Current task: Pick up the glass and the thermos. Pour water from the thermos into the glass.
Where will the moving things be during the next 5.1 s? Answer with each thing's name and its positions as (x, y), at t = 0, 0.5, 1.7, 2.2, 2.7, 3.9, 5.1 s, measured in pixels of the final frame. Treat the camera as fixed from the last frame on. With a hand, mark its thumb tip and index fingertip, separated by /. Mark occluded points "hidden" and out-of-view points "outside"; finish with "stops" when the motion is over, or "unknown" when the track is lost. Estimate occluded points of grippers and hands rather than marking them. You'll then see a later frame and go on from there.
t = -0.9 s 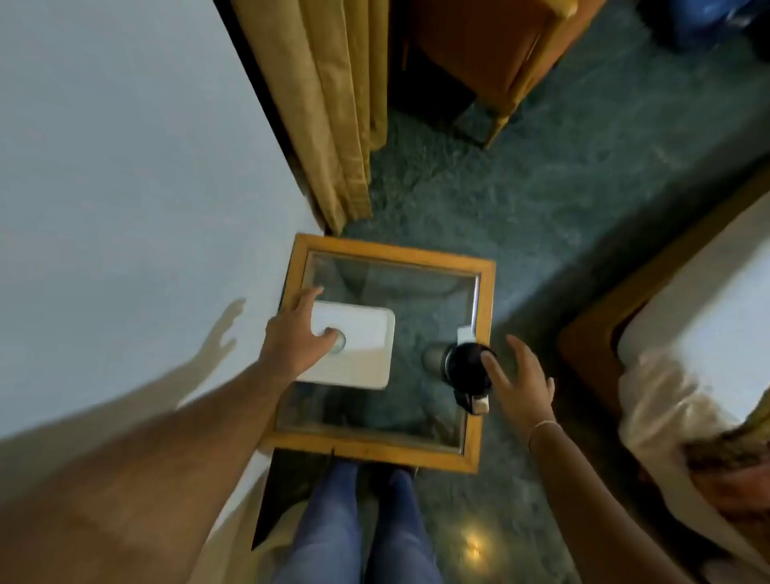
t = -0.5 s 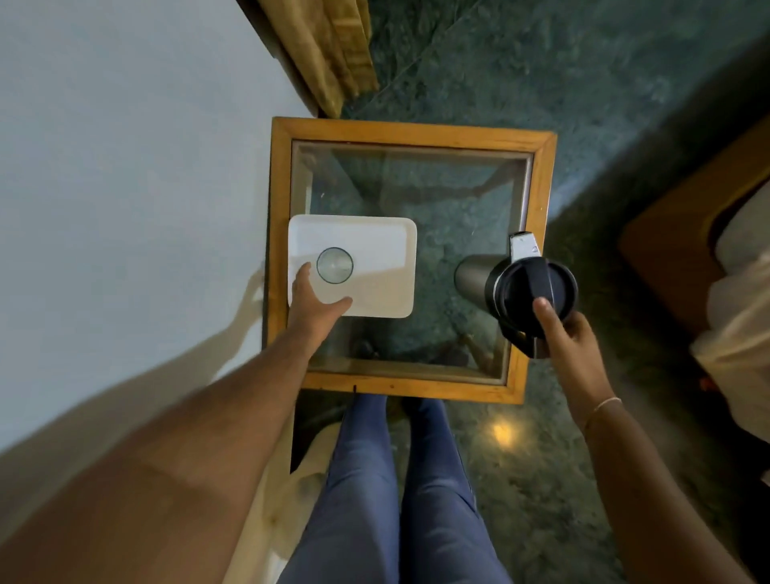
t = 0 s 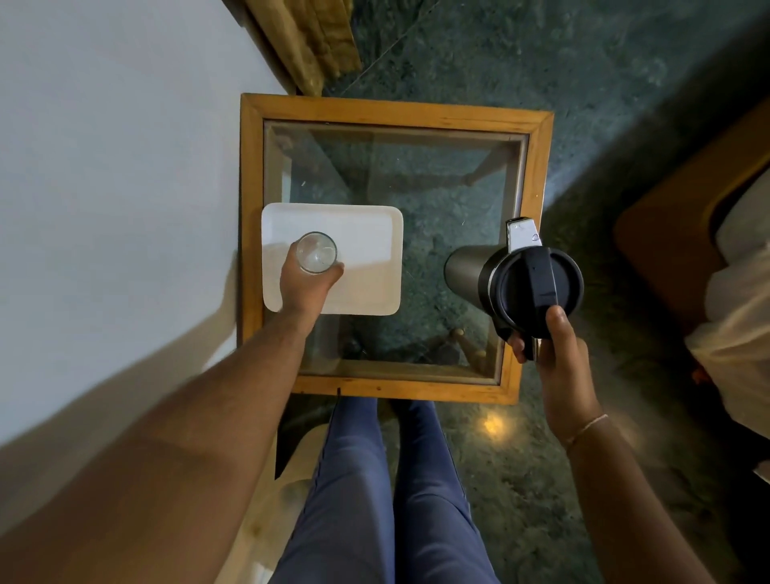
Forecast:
steel thermos with black lid: (515, 285) (520, 269) hidden hidden hidden hidden hidden
left hand: (346, 262)/(311, 239) (351, 267)/(310, 220) unknown
right hand: (550, 307)/(509, 330) (574, 288)/(560, 337) unknown

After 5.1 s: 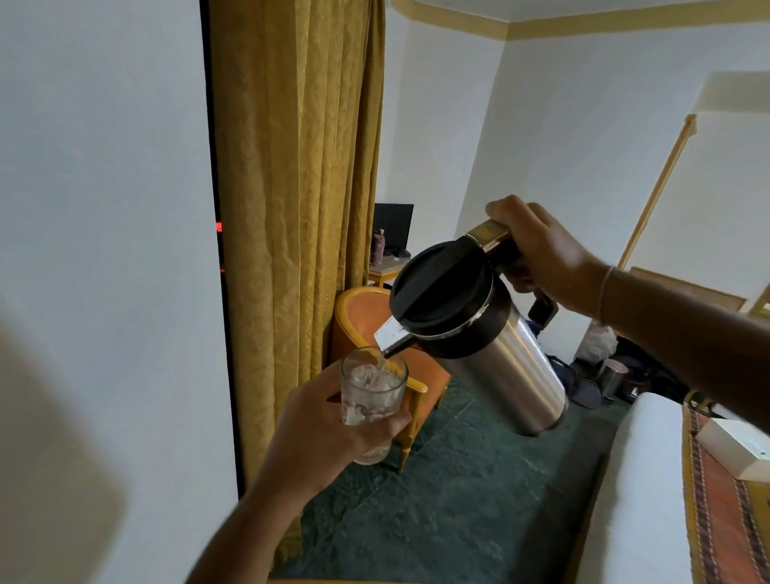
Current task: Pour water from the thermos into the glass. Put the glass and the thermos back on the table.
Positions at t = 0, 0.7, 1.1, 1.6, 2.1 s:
clear drinking glass: (372, 403) (312, 524) outside outside outside
steel thermos with black lid: (481, 337) (412, 522) outside outside outside
left hand: (409, 424)/(391, 378) (344, 542)/(316, 514) outside outside outside
right hand: (488, 204)/(502, 257) (460, 491)/(460, 512) outside outside outside

